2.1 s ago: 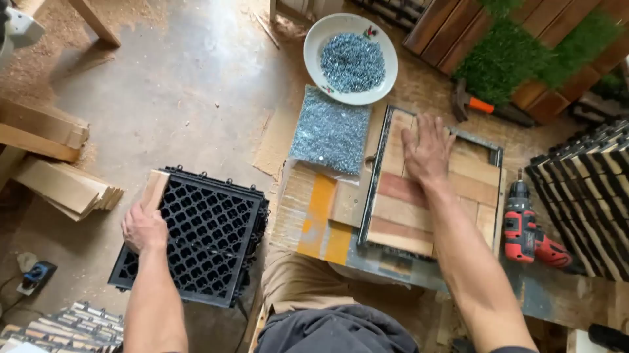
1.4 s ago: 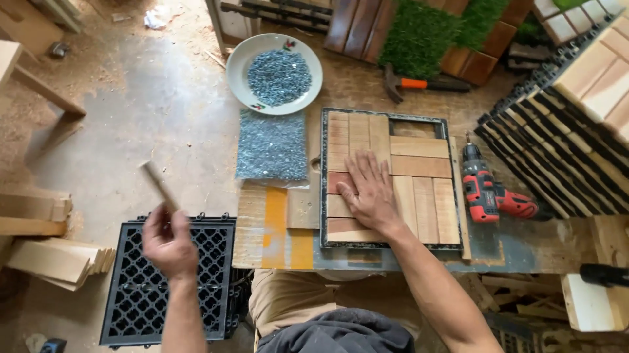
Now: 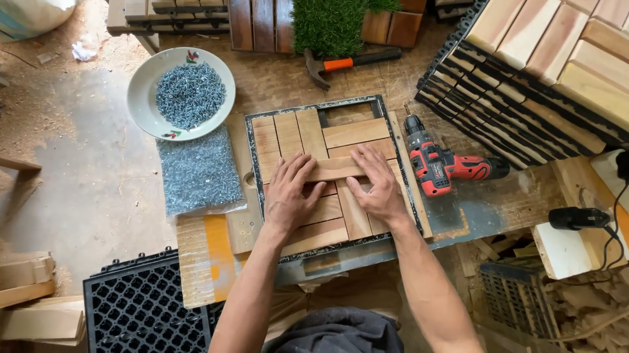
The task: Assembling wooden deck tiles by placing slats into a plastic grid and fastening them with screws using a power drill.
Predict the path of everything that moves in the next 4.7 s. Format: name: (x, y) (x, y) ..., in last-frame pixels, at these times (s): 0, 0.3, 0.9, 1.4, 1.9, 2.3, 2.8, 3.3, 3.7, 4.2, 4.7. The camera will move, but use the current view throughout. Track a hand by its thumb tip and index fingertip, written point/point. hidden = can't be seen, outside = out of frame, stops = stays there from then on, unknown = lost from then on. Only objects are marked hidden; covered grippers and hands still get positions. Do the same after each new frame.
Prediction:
light wooden slat: (334, 169) (333, 169) (339, 164) (352, 108) stops
left hand: (325, 183)/(315, 159) (324, 183)/(315, 160) (326, 178)/(316, 158) (341, 104)/(331, 101) (350, 114)/(340, 100) (363, 146)/(345, 114) (357, 249)/(321, 193) (356, 209)/(332, 150) (356, 217)/(331, 167) (331, 240)/(302, 192) (336, 246)/(299, 191)
right hand: (346, 180)/(350, 153) (346, 180)/(350, 153) (352, 173)/(362, 146) (367, 102)/(373, 90) (366, 112)/(377, 96) (365, 132)/(380, 107) (365, 198)/(377, 161) (360, 180)/(376, 147) (353, 191)/(360, 153) (341, 231)/(341, 181) (349, 202)/(357, 159)

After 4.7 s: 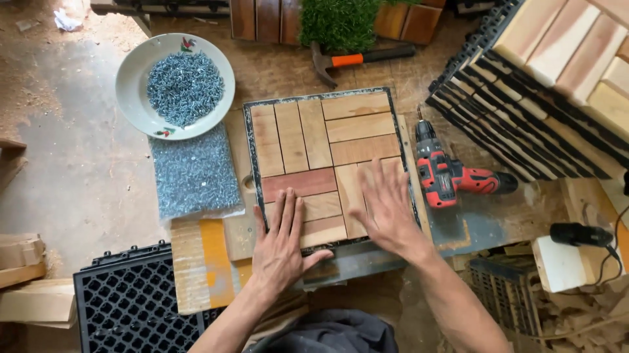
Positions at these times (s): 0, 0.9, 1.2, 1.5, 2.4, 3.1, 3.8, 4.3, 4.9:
black plastic grid base: (138, 304) (138, 304) (135, 319) (116, 340) (197, 227) (292, 229) (305, 220) (332, 185) (338, 183)
left hand: (336, 255)/(300, 197) (200, 320)/(165, 326) (189, 318)/(168, 325) outside (170, 312)/(150, 293) (237, 264)/(233, 236) (258, 251)/(216, 225) (279, 205)/(232, 169) (298, 215)/(265, 178)
right hand: (352, 211)/(362, 165) outside/(128, 349) (186, 344)/(148, 343) outside (297, 258)/(280, 235) (414, 277)/(411, 246) (382, 271)/(392, 256) (406, 231)/(417, 210) (408, 230)/(418, 211)

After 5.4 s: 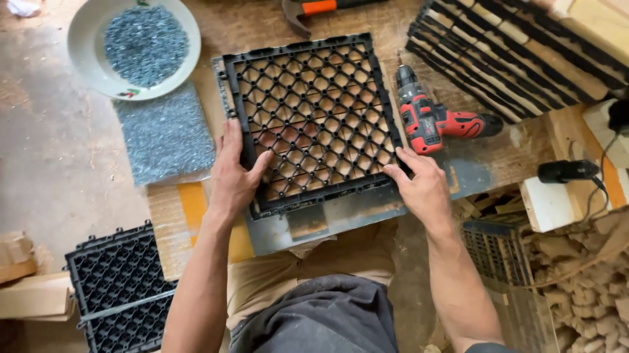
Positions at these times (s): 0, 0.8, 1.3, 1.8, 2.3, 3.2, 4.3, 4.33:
left hand: (271, 155)/(235, 117) (267, 157)/(242, 127) (323, 148)/(303, 105) (338, 137)/(308, 93) (293, 84)/(243, 46) (234, 69)/(210, 42) (177, 62)/(161, 44) (177, 63)/(161, 46)
right hand: (386, 167)/(398, 148) (381, 171)/(392, 152) (379, 169)/(397, 137) (352, 92)/(380, 48) (332, 95)/(351, 63) (417, 102)/(409, 71) (449, 137)/(425, 86) (450, 136)/(425, 85)

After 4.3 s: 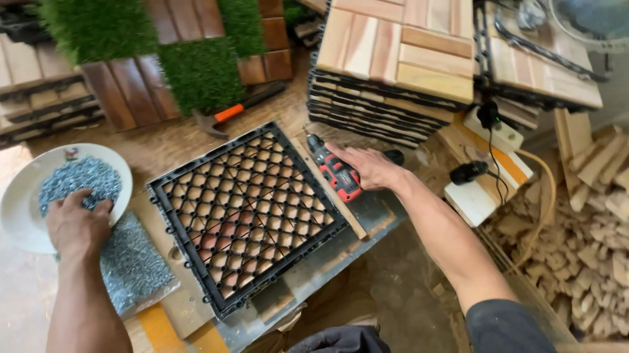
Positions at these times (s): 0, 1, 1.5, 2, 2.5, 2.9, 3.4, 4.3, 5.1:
red and black cordless drill: (345, 174) (345, 174) (344, 174) (341, 175) (277, 190) (202, 237) (159, 249) (175, 254) (190, 179)
handful of small silver screws: (81, 199) (76, 207) (69, 211) (70, 210) (74, 222) (77, 228) (75, 228) (108, 224) hidden
left hand: (106, 200)/(88, 190) (88, 194)/(82, 195) (85, 200)/(77, 198) (70, 198)/(72, 199) (59, 211)/(65, 207) (63, 221)/(64, 211) (48, 212)/(62, 210) (77, 201)/(98, 199) (199, 211)/(164, 221)
right hand: (364, 176)/(327, 146) (360, 175)/(328, 148) (358, 169)/(330, 153) (346, 185)/(329, 151) (282, 202)/(267, 159) (199, 263)/(178, 203) (142, 277)/(125, 232) (160, 279)/(146, 219) (164, 189)/(191, 196)

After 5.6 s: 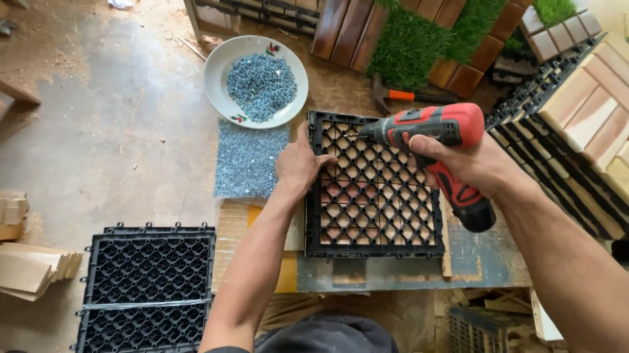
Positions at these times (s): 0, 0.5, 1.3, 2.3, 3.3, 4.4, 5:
red and black cordless drill: (440, 140) (396, 103) (371, 92) (452, 190) (450, 190) (410, 91) (458, 171)
handful of small silver screws: hidden hidden hidden (336, 149) (342, 167) (349, 162) (345, 157)
left hand: (337, 158)/(307, 128) (337, 160)/(311, 122) (335, 156)/(310, 117) (345, 134)/(342, 128) (348, 131)/(357, 153) (354, 150)/(356, 148) (352, 130)/(353, 136)
right hand: (414, 144)/(411, 144) (361, 116)/(369, 107) (339, 117)/(339, 106) (427, 186)/(424, 177) (414, 205)/(421, 157) (372, 108)/(382, 99) (438, 169)/(436, 178)

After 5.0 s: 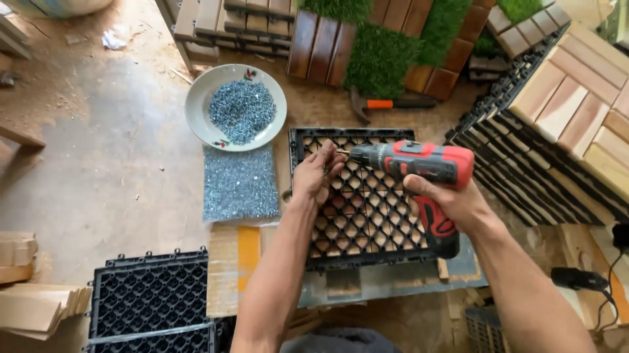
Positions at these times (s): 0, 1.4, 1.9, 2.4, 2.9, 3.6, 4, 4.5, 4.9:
red and black cordless drill: (428, 175) (415, 124) (399, 103) (412, 128) (459, 199) (459, 166) (433, 124) (422, 101) (414, 108)
handful of small silver screws: (327, 169) (332, 171) (336, 171) (331, 166) (360, 170) (348, 171) (345, 174) (350, 172) (350, 173)
left hand: (331, 142)/(334, 148) (331, 168)/(336, 156) (337, 159)/(338, 156) (337, 147)/(335, 151) (360, 139)/(366, 151) (354, 153)/(356, 154) (348, 160)/(347, 156) (353, 165)/(352, 157) (355, 164)/(356, 157)
right hand: (408, 175)/(409, 183) (376, 128)/(387, 119) (368, 122)/(373, 113) (381, 141)/(391, 122) (429, 199)/(437, 202) (435, 171)/(445, 142) (403, 127)/(413, 123) (390, 113)/(400, 108) (377, 127)/(397, 116)

